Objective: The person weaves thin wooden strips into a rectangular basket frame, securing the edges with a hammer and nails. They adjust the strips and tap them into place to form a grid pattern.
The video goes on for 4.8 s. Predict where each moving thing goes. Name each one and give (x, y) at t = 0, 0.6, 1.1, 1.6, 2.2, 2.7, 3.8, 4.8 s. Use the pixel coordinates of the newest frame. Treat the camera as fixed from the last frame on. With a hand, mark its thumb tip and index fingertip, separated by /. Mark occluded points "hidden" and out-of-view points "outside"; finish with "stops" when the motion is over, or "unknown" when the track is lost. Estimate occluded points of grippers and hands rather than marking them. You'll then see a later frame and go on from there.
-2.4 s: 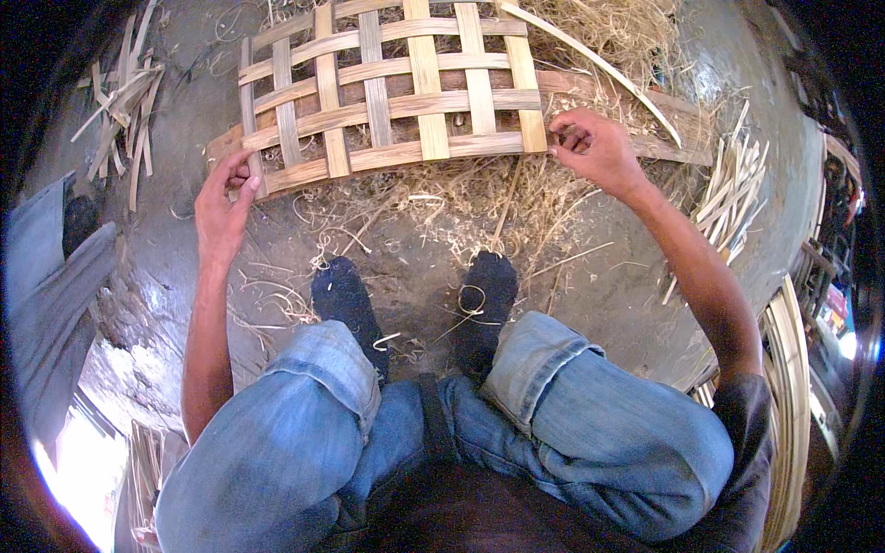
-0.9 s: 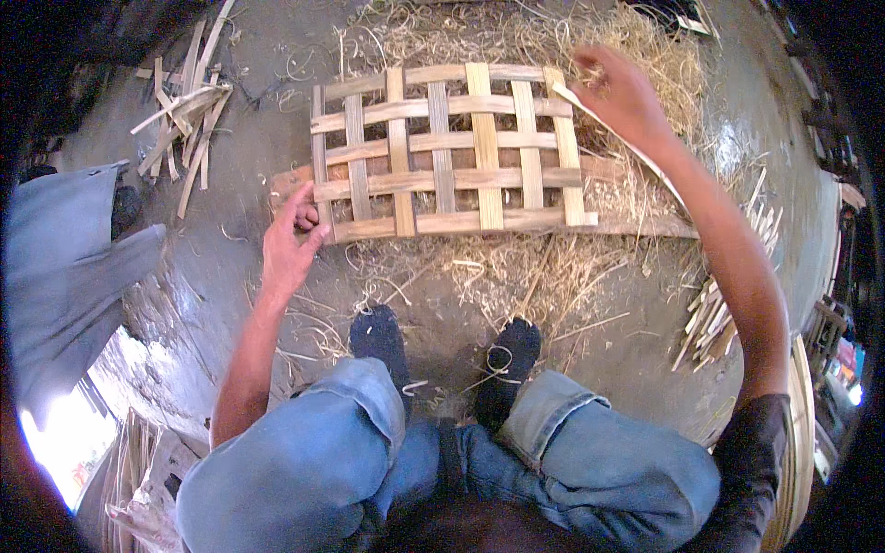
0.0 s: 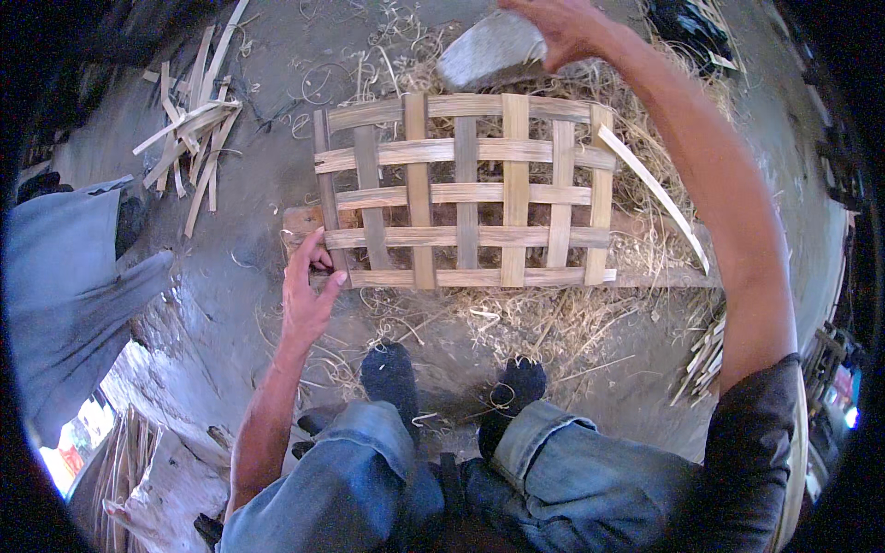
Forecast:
flat grey stone: (492, 50) (489, 62) (472, 86) hidden hidden hidden hidden hidden
thin bamboo strip: hidden hidden hidden (478, 268) (468, 303) (480, 262) (461, 258) (462, 268)
left hand: (342, 276)/(321, 232) (340, 273)/(320, 226) (334, 280)/(311, 213) (343, 293)/(333, 222) (327, 299)/(316, 219) (320, 300)/(307, 216) (311, 296)/(302, 211) (318, 295)/(309, 208)
right hand: (553, 69)/(509, 4) (529, 64)/(510, 19) (609, 276)/(612, 254) (619, 291)/(615, 277) (623, 313)/(620, 307) (609, 297)/(608, 287) (614, 289)/(607, 285) (606, 289)/(604, 284)

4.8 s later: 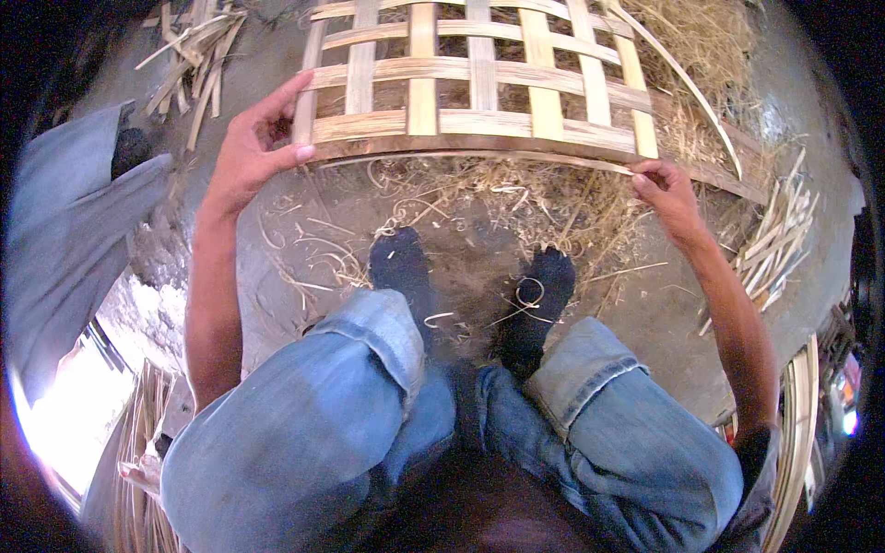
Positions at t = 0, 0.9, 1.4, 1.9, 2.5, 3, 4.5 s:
left hand: (313, 151)/(309, 75) (317, 156)/(306, 81) (332, 162)/(320, 90) (340, 150)/(332, 89) (328, 154)/(313, 88) (335, 153)/(332, 103) (334, 154)/(331, 106)
right hand: (634, 176)/(631, 172) (624, 147)/(620, 139) (622, 144)/(619, 130) (622, 137)/(623, 120) (621, 153)/(630, 107) (614, 154)/(624, 102) (628, 151)/(637, 105)

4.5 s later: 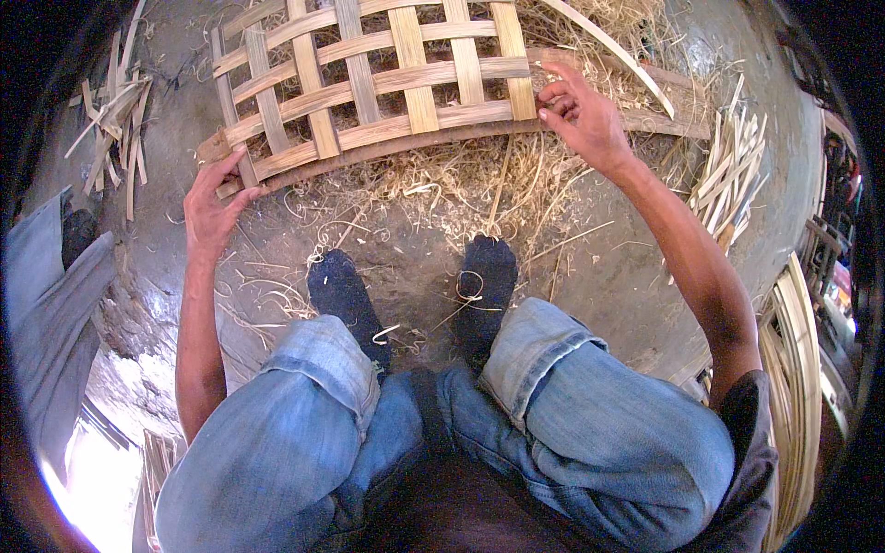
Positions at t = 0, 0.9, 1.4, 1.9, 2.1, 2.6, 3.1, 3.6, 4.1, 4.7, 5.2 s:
narrow pale bamboo strip: (615, 46) (615, 46) (584, 22) (658, 3) outside (350, 132) (344, 135) (383, 126) (376, 127) (692, 14) hidden
left hand: (253, 191)/(240, 146) (252, 190)/(238, 146) (245, 186)/(228, 150) (209, 180)/(203, 159) (192, 183)/(188, 164) (224, 172)/(216, 150) (252, 183)/(242, 160) (245, 185)/(237, 164) (242, 187)/(234, 169) (195, 176)/(201, 158) (212, 182)/(217, 169)
right hand: (544, 114)/(543, 65) (544, 112)/(539, 70) (647, 70)/(650, 54) (672, 84)/(669, 70) (709, 82)/(711, 70) (495, 123)/(482, 104) (465, 120)/(451, 99) (554, 114)/(550, 86) (532, 119)/(531, 94) (685, 105)/(678, 95) (718, 166)/(713, 163)

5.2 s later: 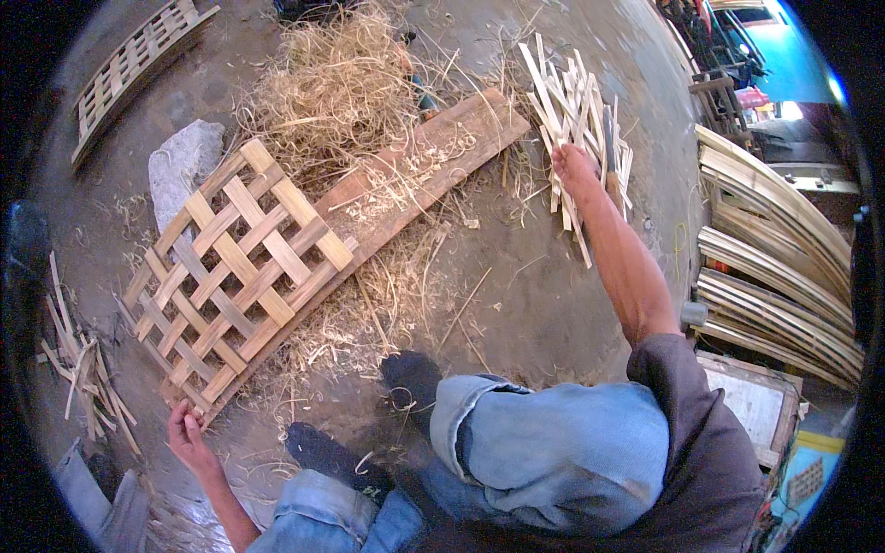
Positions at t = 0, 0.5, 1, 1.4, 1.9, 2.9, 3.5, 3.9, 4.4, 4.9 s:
tan bamboo strip: hidden (559, 140) (486, 66) (249, 344) (264, 337) (266, 332) (269, 330) (272, 332) (329, 165) hidden
left hand: (185, 414)/(183, 402) (187, 416)/(187, 404) (182, 404)/(182, 392) (168, 430)/(186, 403) (207, 411)/(211, 409) (204, 413)/(199, 407) (207, 406)/(200, 399) (206, 409)/(202, 403) (180, 423)/(179, 415) (174, 416)/(178, 409)
right hand: (563, 137)/(559, 138) (555, 181)/(564, 183) (526, 128)/(517, 119) (357, 275)/(334, 265) (360, 276)/(330, 267) (368, 250)/(356, 231) (375, 245)/(356, 232) (372, 237)/(362, 227) (408, 172)/(408, 178) (594, 200)/(597, 199)

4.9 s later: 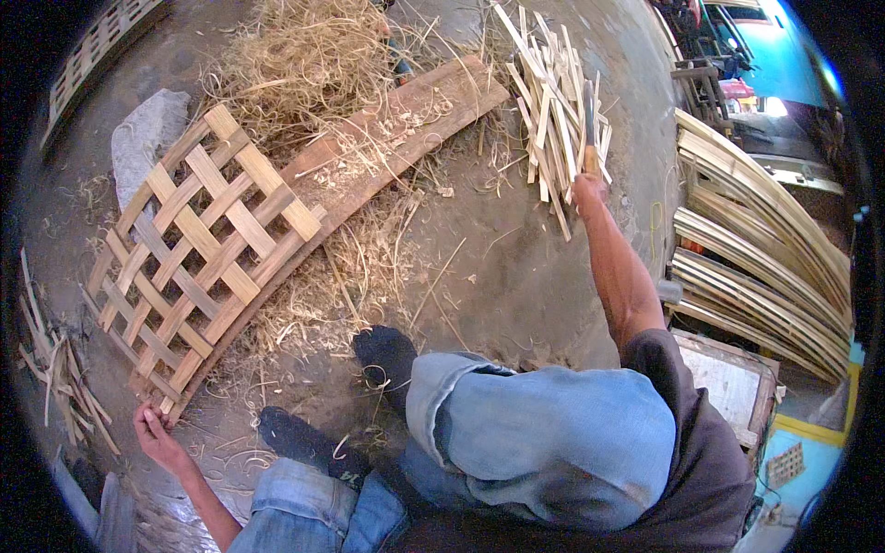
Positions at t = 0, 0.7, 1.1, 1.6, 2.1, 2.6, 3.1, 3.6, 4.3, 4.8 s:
wide whitish bamboo strip: hidden hidden (551, 80) (270, 216) (201, 256) (162, 284) (240, 345) (233, 308) (239, 308) (243, 301)
left hand: (149, 404)/(153, 397) (152, 414)/(155, 407) (149, 408)/(152, 402) (154, 399)/(124, 395) (182, 397)/(189, 384) (228, 375)/(220, 355) (173, 405)/(170, 396) (167, 394)/(157, 380) (174, 394)/(162, 385) (181, 392)/(172, 384)
right hand: (579, 173)/(582, 173) (578, 160)/(579, 165) (558, 130)/(547, 131) (432, 162)/(415, 175) (329, 139)/(294, 205) (304, 351)/(290, 336) (327, 255)/(323, 243) (330, 207)/(328, 201) (338, 203)/(337, 193) (347, 197)/(345, 189)

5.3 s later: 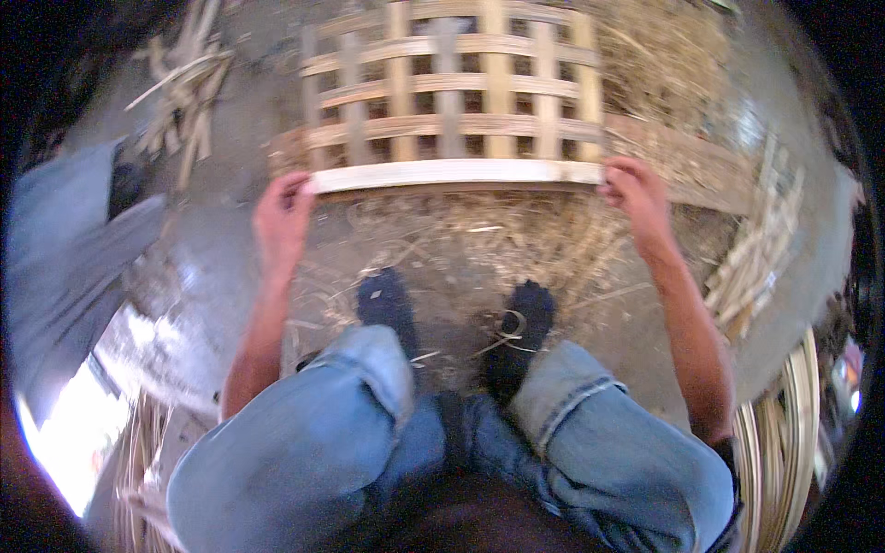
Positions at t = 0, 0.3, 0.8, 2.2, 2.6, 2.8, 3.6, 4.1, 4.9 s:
left hand: (307, 185)/(305, 174) (300, 184)/(300, 177) (310, 187)/(303, 177) (313, 185)/(306, 177) (307, 191)/(300, 177) (292, 194)/(286, 175) (306, 181)/(303, 172) (312, 181)/(307, 171) (320, 184)/(311, 173)
right hand: (611, 169)/(604, 163) (604, 172)/(599, 165) (595, 180)/(598, 171) (598, 175)/(599, 172) (601, 175)/(600, 174) (613, 172)/(611, 170) (603, 167)/(601, 166) stops

